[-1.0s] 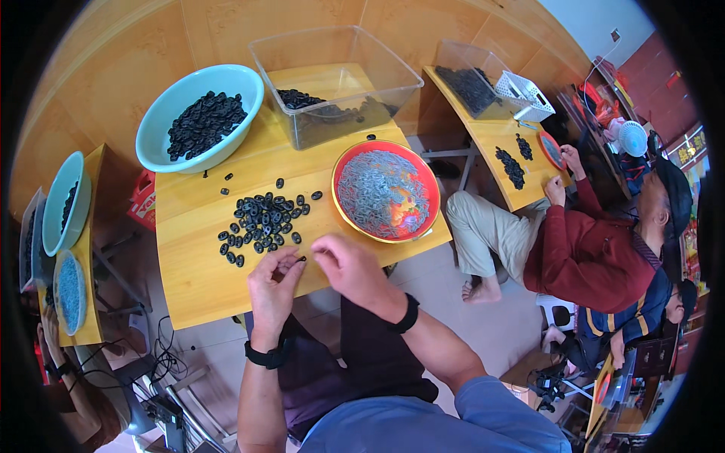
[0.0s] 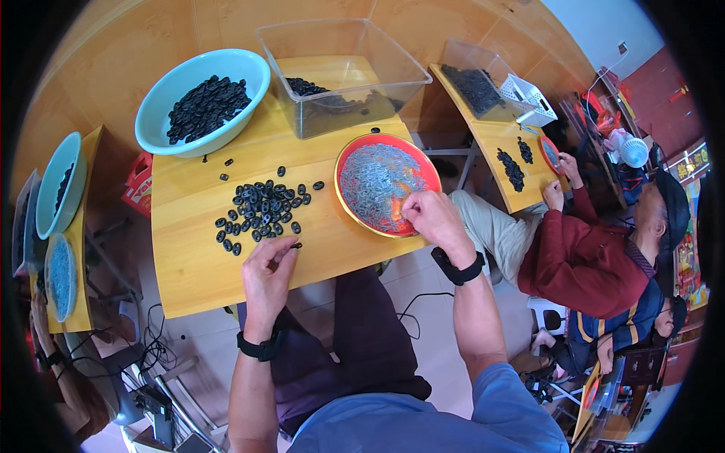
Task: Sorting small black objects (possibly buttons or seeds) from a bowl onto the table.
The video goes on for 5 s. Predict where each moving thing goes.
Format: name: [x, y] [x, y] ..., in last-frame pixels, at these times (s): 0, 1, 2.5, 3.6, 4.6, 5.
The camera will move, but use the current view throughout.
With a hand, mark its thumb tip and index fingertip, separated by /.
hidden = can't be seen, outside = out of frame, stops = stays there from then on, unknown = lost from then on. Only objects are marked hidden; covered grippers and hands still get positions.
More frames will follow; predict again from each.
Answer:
black oval plastic shell: [296, 228] [296, 228] [296, 228] [296, 228] [311, 230] [306, 232]
tiny metal spring: hidden [310, 244] [303, 234] [294, 237] stops
right hand: [411, 212]/[411, 212] [315, 245]/[317, 240] [311, 240]/[310, 232] [304, 233]/[304, 230] [317, 233]/[310, 223] [311, 235]/[306, 225]

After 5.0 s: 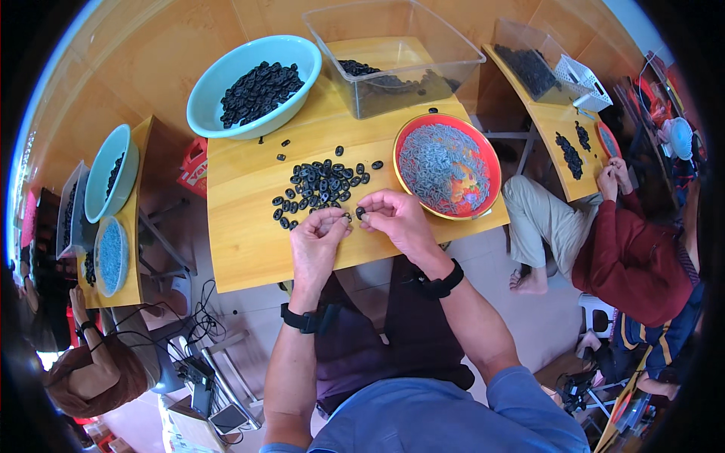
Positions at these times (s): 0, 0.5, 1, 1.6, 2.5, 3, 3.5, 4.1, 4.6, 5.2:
black oval plastic shell: [360, 212] [352, 215] [353, 214] [352, 223] [356, 235] hidden hidden hidden hidden hidden
left hand: [344, 219]/[343, 212] [344, 219]/[343, 212] [344, 217]/[343, 211] [355, 230]/[350, 217] [365, 239]/[356, 231] [362, 231]/[360, 222] [363, 235]/[363, 229] [365, 235]/[363, 229] [365, 236]/[366, 229] [349, 223]/[348, 215]
right hand: [366, 215]/[361, 205] [360, 218]/[354, 208] [359, 215]/[356, 210] [359, 217]/[357, 213] [362, 228]/[366, 226] [369, 178]/[364, 179] [360, 189]/[350, 185] [347, 194]/[343, 192] [347, 198]/[348, 188] [351, 200]/[352, 193]

